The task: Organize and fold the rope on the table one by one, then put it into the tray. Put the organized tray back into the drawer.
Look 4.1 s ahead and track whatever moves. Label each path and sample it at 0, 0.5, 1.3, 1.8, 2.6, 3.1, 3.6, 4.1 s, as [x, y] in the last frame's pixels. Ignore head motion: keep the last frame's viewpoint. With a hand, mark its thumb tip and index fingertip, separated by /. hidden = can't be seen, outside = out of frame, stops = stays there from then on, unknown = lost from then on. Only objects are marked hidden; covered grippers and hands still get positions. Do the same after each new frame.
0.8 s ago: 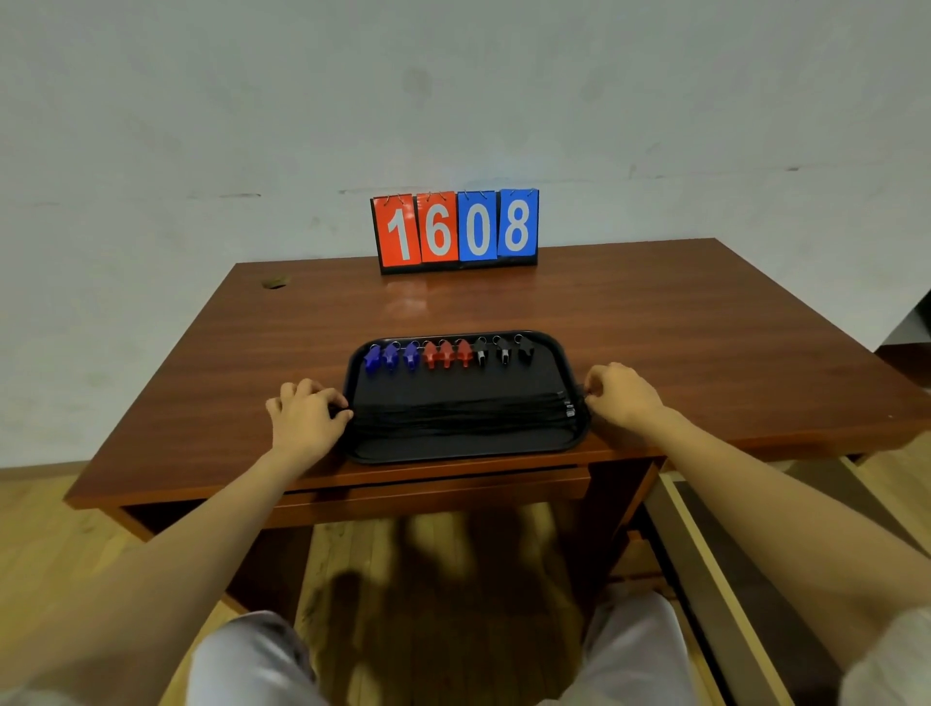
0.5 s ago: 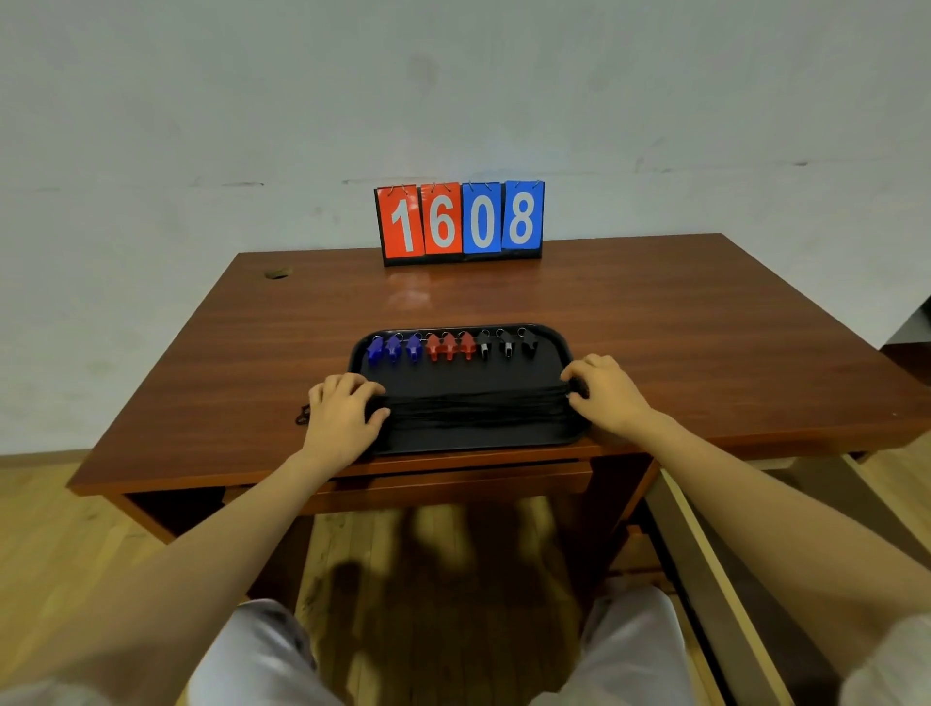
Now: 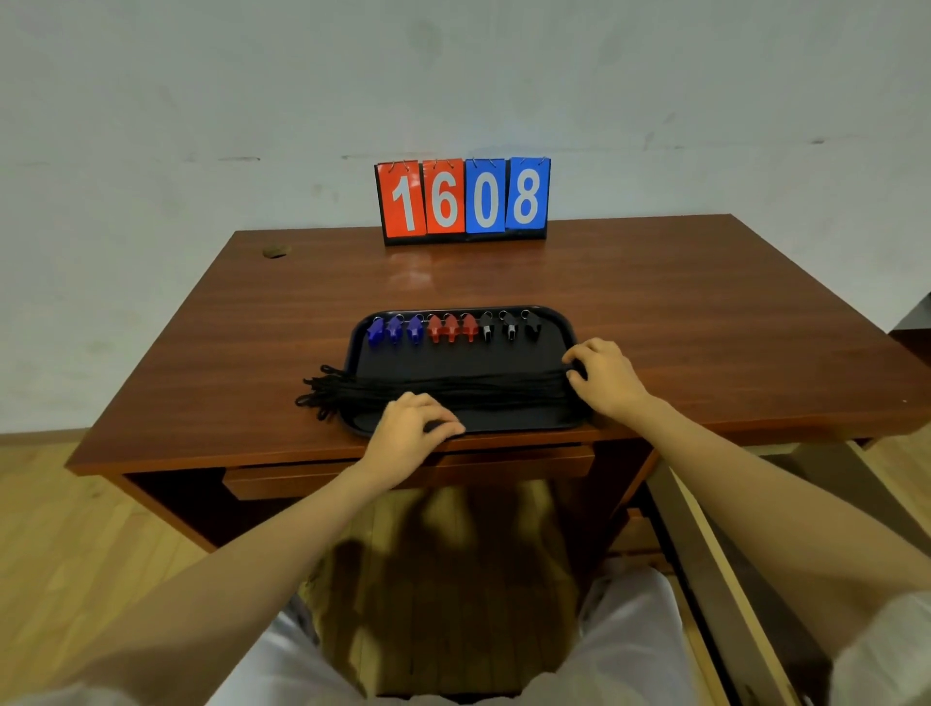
black tray with ropes and whistles: [464, 371] [462, 367] [447, 350] [460, 366] [561, 413] [716, 495] [897, 656] [890, 686]
left hand: [461, 422]/[462, 423] [446, 423]/[453, 420] [377, 357]/[365, 350] [375, 354]/[371, 342] [472, 398]/[469, 386] [611, 455]/[602, 432] [770, 581]/[755, 550] [782, 619]/[771, 587]
right hand: [572, 367]/[566, 357] [568, 343]/[561, 334] [526, 322]/[531, 313] [541, 335]/[541, 350] [650, 388]/[638, 384] [854, 485]/[826, 469] outside outside

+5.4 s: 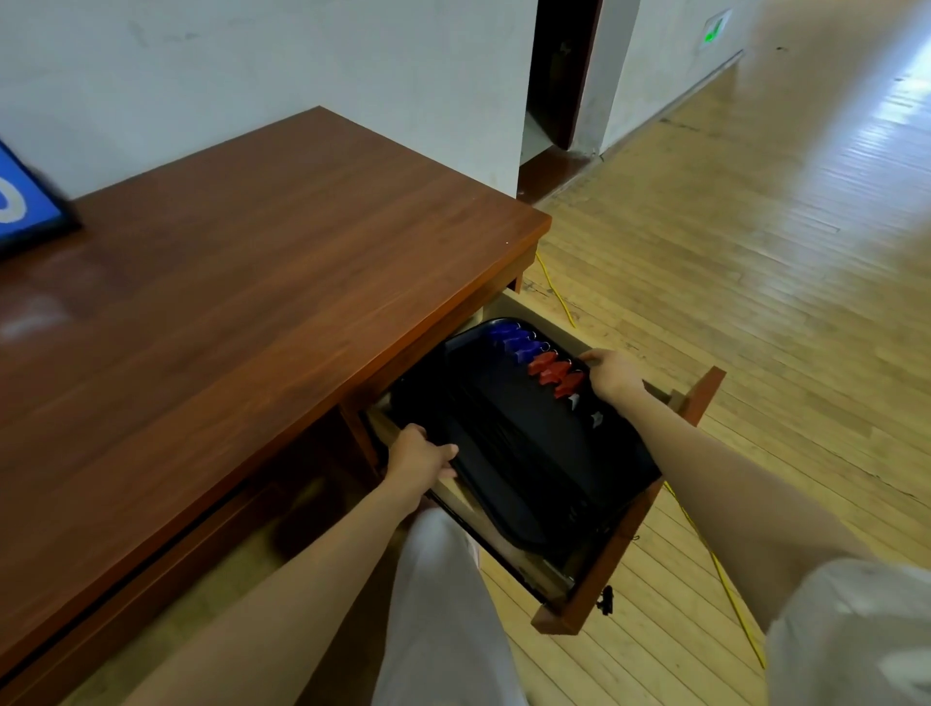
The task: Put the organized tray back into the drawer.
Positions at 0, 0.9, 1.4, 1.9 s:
black tray with ropes and whistles: [524, 431] [506, 431] stops
left hand: [454, 451]/[429, 431] [458, 451]/[438, 422] [476, 469]/[465, 462] [490, 481]/[478, 474]
right hand: [605, 370]/[584, 356] [571, 362]/[563, 355] [563, 375]/[558, 366] [562, 388]/[556, 373]

